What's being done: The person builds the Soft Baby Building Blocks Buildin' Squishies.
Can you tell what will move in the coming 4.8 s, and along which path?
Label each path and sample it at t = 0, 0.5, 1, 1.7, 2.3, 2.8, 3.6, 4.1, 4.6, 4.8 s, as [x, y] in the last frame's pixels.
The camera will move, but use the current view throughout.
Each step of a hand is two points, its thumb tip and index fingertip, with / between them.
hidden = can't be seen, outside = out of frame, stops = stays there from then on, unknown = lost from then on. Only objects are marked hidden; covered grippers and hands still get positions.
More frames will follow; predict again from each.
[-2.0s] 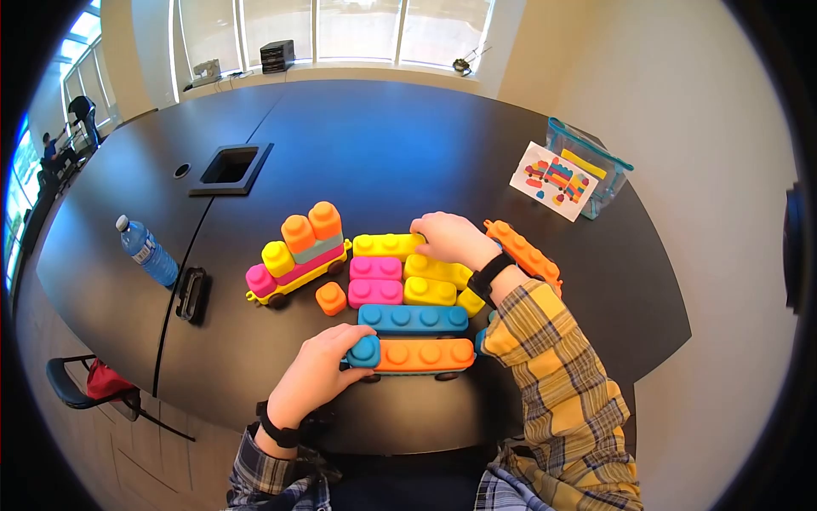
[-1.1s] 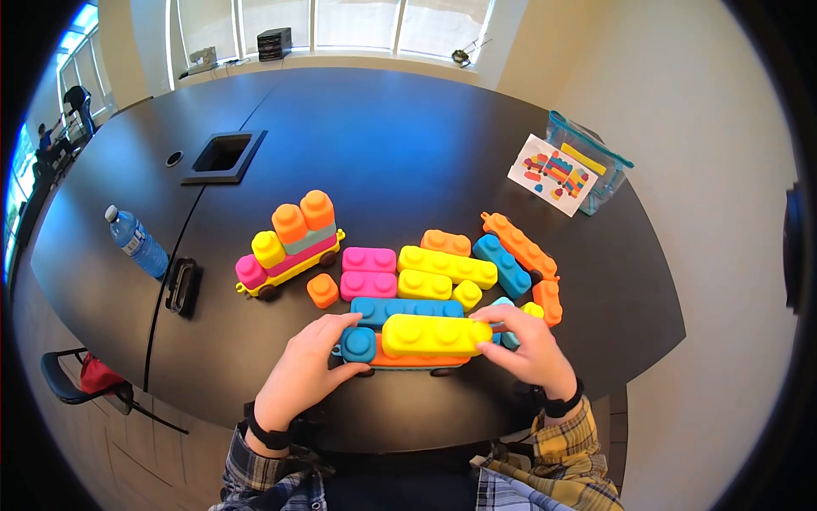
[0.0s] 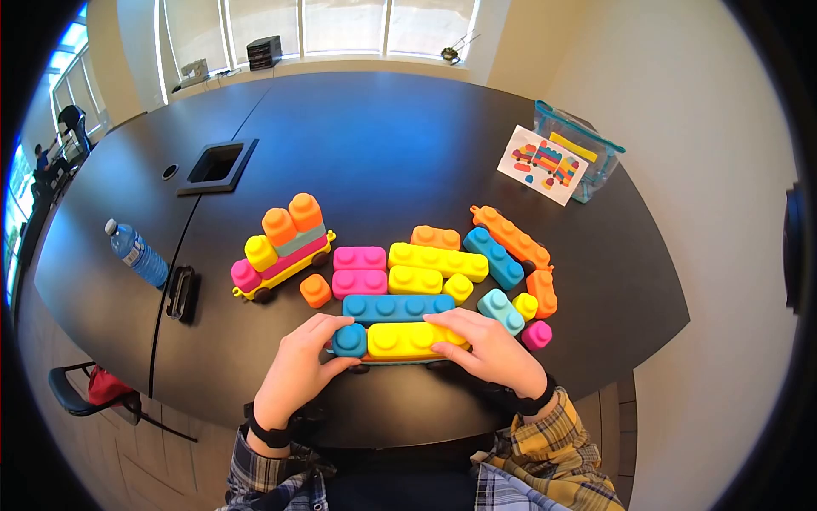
yellow three-stud block: [416, 340] [417, 339] [417, 338] [417, 337] [417, 340] [416, 340] [419, 340] [422, 340] [420, 357] [420, 357]
pink two-stud block: [359, 258] [359, 258] [359, 258] [365, 249] [359, 323] [361, 329] stops
pink two-stud block: [359, 282] [359, 282] [359, 282] [359, 282] [359, 282] [359, 282] [359, 282] [360, 271] [422, 298] [439, 319]
left hand: [355, 359]/[351, 319] [353, 357]/[349, 317] [338, 338]/[340, 303] [349, 248]/[351, 239] [333, 332]/[338, 305] [339, 340]/[346, 312] [332, 286]/[338, 268] [340, 271]/[345, 257] [381, 320]/[389, 275] [358, 365]/[354, 302]
right hand: [433, 346]/[429, 316] [449, 349]/[450, 316] [450, 349]/[451, 318] [449, 348]/[450, 316] [448, 349]/[450, 317] [446, 348]/[449, 316] [446, 348]/[448, 316] [447, 348]/[449, 311] [437, 322]/[437, 270] [456, 338]/[457, 295]

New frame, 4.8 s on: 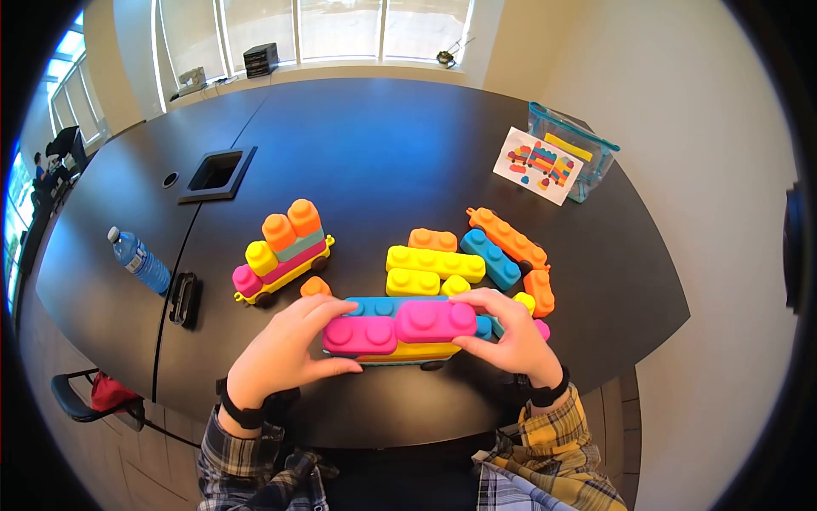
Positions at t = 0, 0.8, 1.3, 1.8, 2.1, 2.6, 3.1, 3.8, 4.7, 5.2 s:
blue four-stud block: [387, 305] [387, 305] [387, 305] [387, 305] [397, 304] [403, 297] [401, 296] [398, 305] stops
left hand: [357, 365]/[352, 304] [352, 351]/[344, 306] [354, 350]/[344, 304] [355, 351]/[345, 305] [354, 351]/[346, 306] [355, 350]/[345, 304] [360, 340]/[347, 287] [340, 316]/[339, 277] [333, 318]/[334, 281] [319, 303]/[320, 277]
right hand: [453, 338]/[452, 295] [444, 338]/[438, 305] [441, 340]/[437, 306] [469, 296]/[468, 278] [451, 305]/[436, 293] [444, 295]/[447, 280] [473, 286]/[465, 268] [455, 306]/[452, 280] stops

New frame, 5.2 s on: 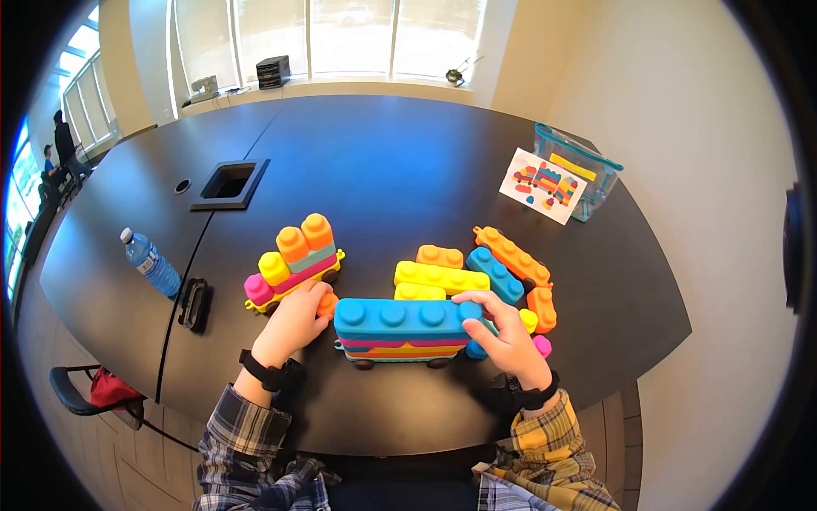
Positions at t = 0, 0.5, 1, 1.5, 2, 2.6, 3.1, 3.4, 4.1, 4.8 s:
yellow three-stud block: [416, 349] [416, 349] [416, 349] [415, 354] [432, 267] [425, 227] [422, 241] stops
pink two-stud block: [373, 342] [373, 342] [373, 342] [369, 348] [383, 252] [395, 215] [390, 228] stops
pink two-stud block: [437, 341] [437, 341] [437, 341] [435, 348] [458, 261] [444, 218] [442, 230] stops
blue four-stud block: [408, 318] [408, 321] [409, 321] [406, 325] [438, 231] [423, 197] [419, 209] stops
orange one-stud block: [327, 304] [331, 287] [349, 314] [345, 314] [372, 200] [382, 177] [377, 189] stops
teal wagon with orange and blue blocks: [401, 356] [401, 356] [401, 356] [400, 361] [423, 274] [417, 237] [414, 252] stops
yellow wagon with stepped blocks: [295, 268] [295, 268] [295, 268] [295, 268] [295, 268] [295, 268] [295, 268] [308, 260] [322, 253] [308, 268]
left hand: [329, 314]/[330, 289] [320, 309]/[344, 261] [336, 332]/[358, 289] [354, 361]/[352, 308] [375, 257]/[373, 225] [381, 223]/[370, 208] [377, 241]/[364, 220] [308, 238]/[302, 202] [326, 246]/[321, 206] [342, 308]/[339, 289]
right hand: [461, 320]/[456, 296] [460, 319]/[454, 296] [458, 323]/[453, 298] [448, 353]/[448, 311] [468, 278]/[467, 240] [448, 237]/[449, 213] [450, 252]/[451, 230] [449, 253]/[450, 232] [479, 241]/[485, 210] [528, 265]/[535, 246]

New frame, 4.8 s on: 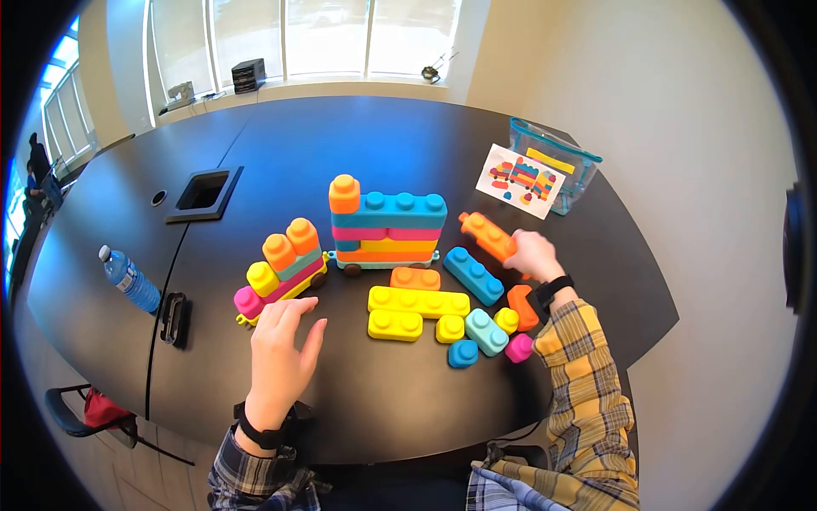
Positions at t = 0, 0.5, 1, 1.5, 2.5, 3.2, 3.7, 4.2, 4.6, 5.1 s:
orange wheeled wagon base: [494, 239] [389, 355] [380, 366] [387, 368] [391, 366] [392, 365] [390, 364] [391, 376] stops
blue three-stud block: [472, 275] [472, 275] [472, 275] [472, 275] [472, 275] [472, 273] [495, 258] [392, 357] [382, 360] [380, 355]
left hand: [317, 319]/[313, 300] [330, 354]/[314, 309] [348, 383]/[342, 351] [346, 384]/[340, 354] unknown
right hand: [507, 262]/[514, 243] [429, 370]/[419, 333] [413, 376]/[408, 348] [430, 372]/[430, 353] [434, 368]/[440, 351] [488, 288]/[500, 278] [511, 272]/[523, 267] [426, 358]/[431, 337] [414, 363]/[419, 342] [409, 356]/[416, 336]

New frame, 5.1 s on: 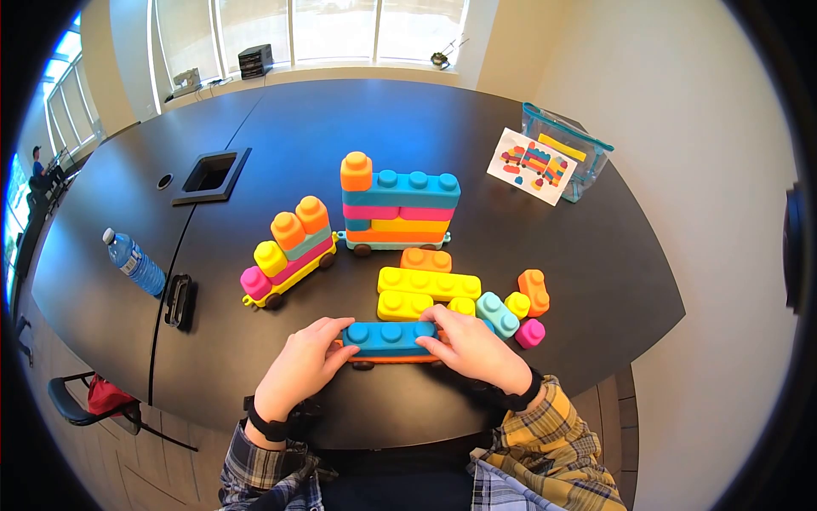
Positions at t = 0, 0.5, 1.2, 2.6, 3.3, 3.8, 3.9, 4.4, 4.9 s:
blue three-stud block: [389, 337] [387, 342] [387, 343] [384, 340] [388, 340] [386, 339] [385, 338] [377, 350] [377, 350]
yellow one-stud block: [461, 307] [461, 307] [461, 307] [445, 338] stops
orange two-stud block: [534, 291] [534, 291] [534, 291] [534, 291] [534, 291] [533, 292] [532, 292] [460, 293] [368, 332]
left hand: [354, 347]/[351, 319] [353, 353]/[351, 324] [363, 362]/[357, 321] [355, 355]/[355, 326] [356, 353]/[356, 325] [355, 353]/[356, 324] [356, 354]/[356, 325] [329, 335]/[325, 294] [348, 349]/[348, 307]
right hand: [419, 338]/[426, 318] [416, 349]/[424, 329] [459, 319]/[465, 293] [448, 345]/[451, 327] [451, 343]/[456, 323] [541, 298]/[556, 295] [538, 300]/[553, 297] [482, 303]/[488, 280] [388, 341]/[389, 314]

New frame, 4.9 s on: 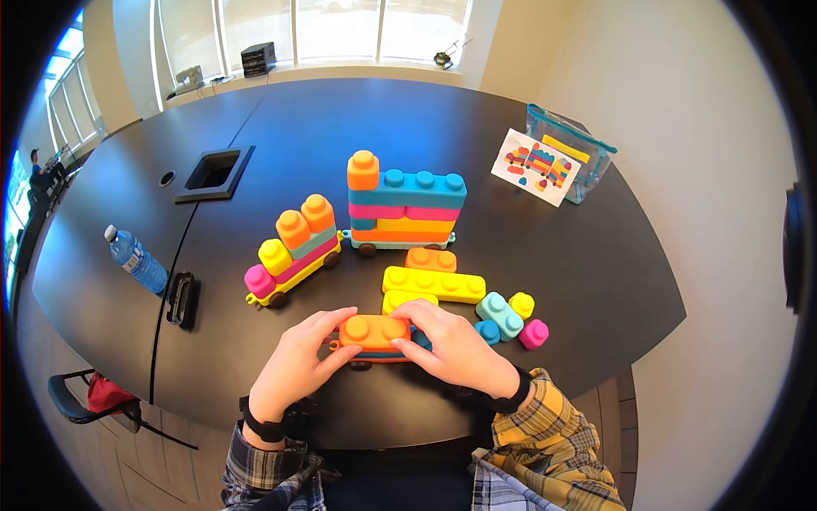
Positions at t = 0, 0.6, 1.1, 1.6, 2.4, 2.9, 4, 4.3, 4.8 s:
orange wheeled wagon base: [391, 360] [390, 361] [402, 359] [402, 359] [404, 359] stops
orange two-stud block: [431, 261] [431, 261] [430, 261] [438, 256] [440, 332] stops
yellow two-stud block: [408, 301] [408, 301] [408, 301] [408, 301] [408, 301] [408, 301] [408, 301] [410, 305] [415, 281]
left hand: [353, 349]/[354, 307] [356, 354]/[352, 313] [373, 349]/[367, 318] [371, 348]/[365, 318] [372, 349]/[366, 318] [376, 348]/[366, 318] stops
right hand: [394, 340]/[396, 314] [391, 345]/[392, 317] [450, 260]/[457, 248] [454, 252]/[455, 240] [450, 340]/[446, 311] [445, 343]/[436, 315] [476, 293]/[477, 275] [437, 303]/[438, 284] [436, 283]/[438, 264]

